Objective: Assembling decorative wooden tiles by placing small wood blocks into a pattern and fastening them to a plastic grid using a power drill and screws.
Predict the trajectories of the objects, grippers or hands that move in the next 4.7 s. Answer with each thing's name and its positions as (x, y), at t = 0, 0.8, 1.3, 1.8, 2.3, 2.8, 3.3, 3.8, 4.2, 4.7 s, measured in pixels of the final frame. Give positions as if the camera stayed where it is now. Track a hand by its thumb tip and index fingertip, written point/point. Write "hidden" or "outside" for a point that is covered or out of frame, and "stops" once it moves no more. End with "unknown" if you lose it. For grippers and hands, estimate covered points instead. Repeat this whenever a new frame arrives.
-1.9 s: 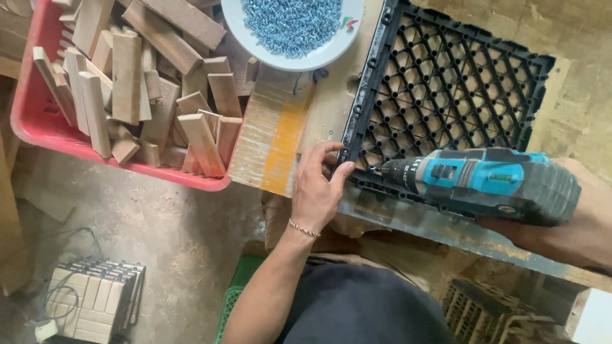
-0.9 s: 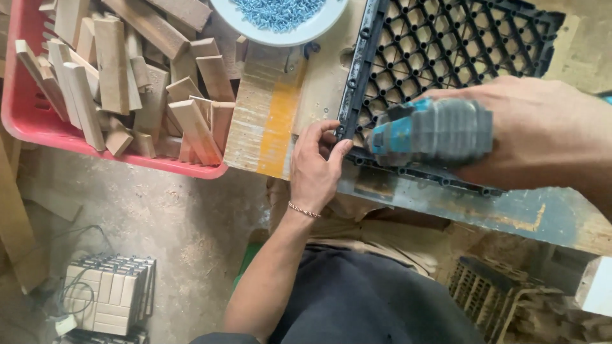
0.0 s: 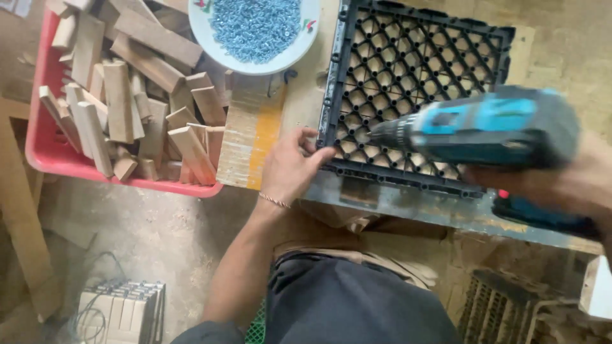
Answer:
teal cordless power drill: (478, 129) outside (576, 289) (598, 276) outside (588, 174) (560, 155) (554, 158) outside (596, 230)
small silver screw: hidden hidden (480, 175) (483, 173) (490, 163) hidden hidden hidden hidden hidden
left hand: (337, 150)/(318, 136) (371, 68)/(368, 61) (477, 165)/(477, 171) (482, 163)/(485, 172) (476, 193)/(472, 119) (474, 193)/(473, 119) (475, 195)/(473, 120) (365, 51)/(364, 32) (264, 28)/(256, 23) (236, 9)/outside
right hand: (467, 180)/(471, 113) (566, 262)/(582, 241) (523, 285)/(544, 250) (538, 291)/(576, 244) (587, 232)/(591, 201) (573, 210)/(569, 186) (572, 192)/(575, 169) (571, 196)/(572, 179) (583, 227)/(598, 168) (533, 235)/(542, 244)

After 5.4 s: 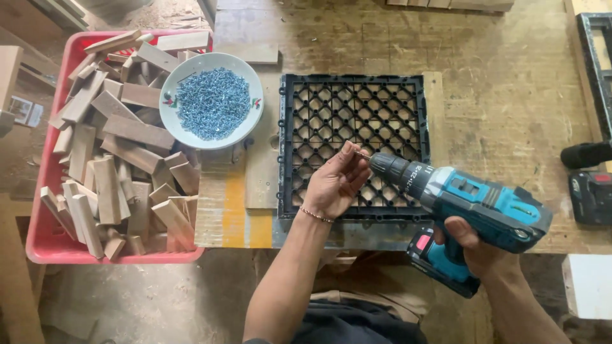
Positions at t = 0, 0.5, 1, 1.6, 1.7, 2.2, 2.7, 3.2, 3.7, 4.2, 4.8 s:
teal cordless power drill: (475, 205) (471, 174) (445, 132) (363, 23) (356, 17) (343, 20) (412, 15) (450, 99) (454, 114) (422, 46) (385, 13)
small silver screw: (358, 151) (349, 139) (328, 108) hidden hidden hidden hidden hidden hidden hidden hidden
left hand: (349, 148)/(356, 149) (339, 137)/(347, 133) (322, 110)/(340, 111) (348, 112)/(304, 82) (348, 112)/(304, 82) (294, 87)/(279, 76) (206, 87)/(205, 92) (333, 83)/(334, 83) (335, 82)/(336, 84) (352, 99)/(320, 70) (360, 106)/(318, 70)
right hand: (447, 216)/(440, 212) (453, 205)/(458, 181) (414, 146)/(429, 132) (339, 44)/(365, 48) (331, 41)/(355, 45) (324, 49)/(358, 45) (383, 41)/(400, 35) (412, 113)/(423, 117) (416, 132)/(430, 106) (395, 67)/(412, 68) (358, 47)/(391, 55)

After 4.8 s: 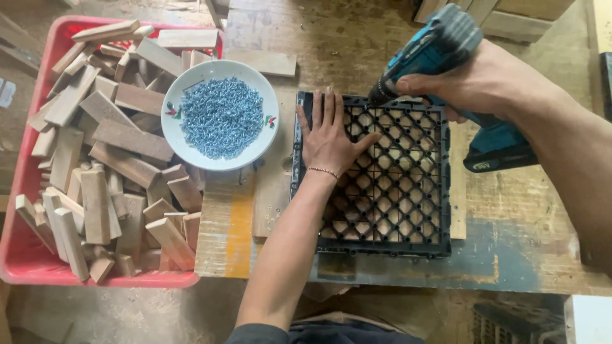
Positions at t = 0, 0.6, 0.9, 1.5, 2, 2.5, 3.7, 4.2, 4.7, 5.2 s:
teal cordless power drill: (432, 53) (417, 65) (437, 53) (443, 59) (442, 60) (421, 57) (428, 58) (413, 54) (406, 63) (480, 62)
left hand: (380, 134)/(336, 90) (373, 123)/(337, 91) (374, 117)/(359, 102) (372, 108)/(369, 107) (371, 109)/(369, 107) (369, 112)/(368, 107) (372, 112)/(369, 109) (384, 117)/(365, 103) (323, 102)/(322, 90) (237, 107)/(235, 106)
right hand: (396, 85)/(433, 98) (385, 99)/(415, 101) (402, 87)/(440, 101) (410, 89)/(439, 106) (409, 88)/(437, 107) (392, 92)/(420, 80) (398, 82)/(441, 94) (455, 91)/(392, 73) (387, 99)/(408, 65) (446, 103)/(471, 66)

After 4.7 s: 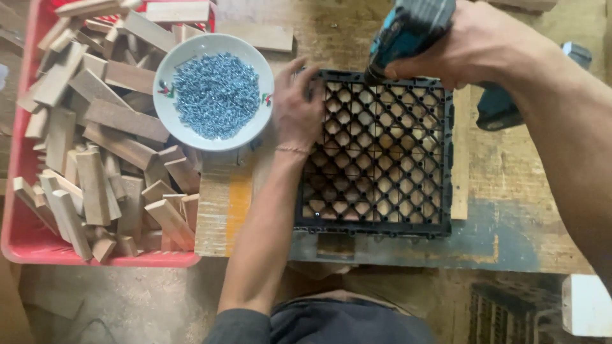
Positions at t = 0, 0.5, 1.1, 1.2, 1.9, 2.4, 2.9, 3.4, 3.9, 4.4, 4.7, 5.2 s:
teal cordless power drill: (409, 33) (489, 31) (528, 119) (530, 120) (530, 135) (512, 59) (465, 29) (456, 28) (465, 27) (572, 85) (566, 115) (577, 176)
small silver screw: hidden hidden (390, 80) (390, 80) (395, 84) (403, 85) hidden hidden hidden hidden hidden hidden
left hand: (322, 79)/(321, 66) (233, 85)/(231, 84) (385, 78)/(391, 88) (384, 76)/(391, 87) (388, 80)/(398, 87) (399, 102)/(369, 63) (404, 113)/(360, 66) (239, 90)/(213, 75) (234, 83)/(231, 86) (376, 95)/(381, 92) (395, 95)/(413, 83) (319, 44)/(322, 26)
right hand: (388, 74)/(412, 37) (451, 76)/(479, 36) (489, 129)/(498, 130) (492, 129)/(496, 131) (489, 142)/(493, 150) (471, 83)/(492, 91) (434, 62)/(457, 71) (426, 54)/(474, 73) (435, 58)/(468, 58) (560, 92)/(527, 79) (563, 130)/(519, 105) (545, 179)/(547, 165)

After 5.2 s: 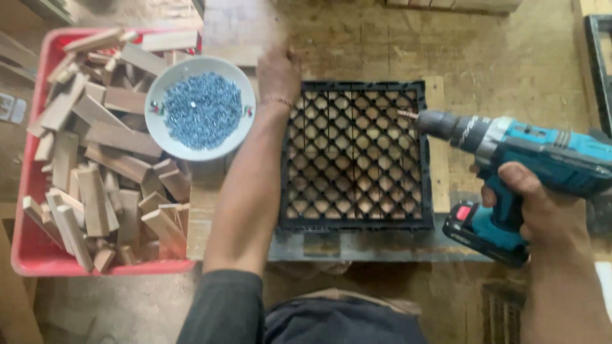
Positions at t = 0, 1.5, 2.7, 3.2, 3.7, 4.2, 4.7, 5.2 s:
teal cordless power drill: (531, 155) (478, 96) (402, 38) (543, 148) (539, 195) (535, 98) (484, 78) (474, 98)
small silver screw: hidden hidden hidden (407, 98) (426, 136) (426, 111) hidden hidden
left hand: (293, 53)/(294, 36) (354, 104)/(349, 105) (223, 89)/(227, 86) (402, 91)/(408, 100) (424, 127)/(426, 137) (424, 143)/(386, 86) (421, 137)/(389, 86) (217, 104)/(208, 103)
right hand: (500, 161)/(505, 148) (447, 117)/(458, 114) (377, 71)/(405, 58) (496, 152)/(502, 173) (513, 223)/(524, 153) (494, 122)/(511, 136) (454, 110)/(479, 101) (460, 132)/(468, 99)

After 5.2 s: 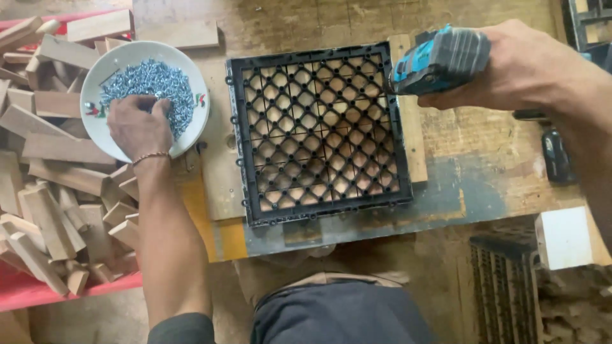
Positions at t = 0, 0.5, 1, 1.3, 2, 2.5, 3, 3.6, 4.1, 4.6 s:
teal cordless power drill: (440, 62) (535, 134) (522, 177) (532, 169) (518, 178) (510, 86) (464, 72) (459, 90) (519, 198) (522, 206)
small silver screw: hidden hidden (388, 109) (396, 125) (387, 117) (389, 107) hidden hidden hidden hidden
small silver screw: hidden hidden hidden hidden hidden hidden hidden hidden (376, 137) (387, 144)
left hand: (166, 101)/(156, 102) (248, 70)/(246, 70) (378, 104)/(389, 108) (392, 115)/(397, 121) (380, 114)/(390, 114) (390, 138)/(345, 84) (308, 97)/(296, 74) (151, 107)/(146, 107) (360, 130)/(364, 128) (381, 139)/(388, 142)
right hand: (428, 103)/(434, 64) (483, 145)/(493, 173) (476, 185)/(474, 201) (492, 200)/(492, 180) (474, 199)/(499, 139) (466, 118)/(492, 129) (430, 111)/(452, 99) (443, 131)/(448, 86) (477, 209)/(480, 225) (484, 231)/(484, 202)

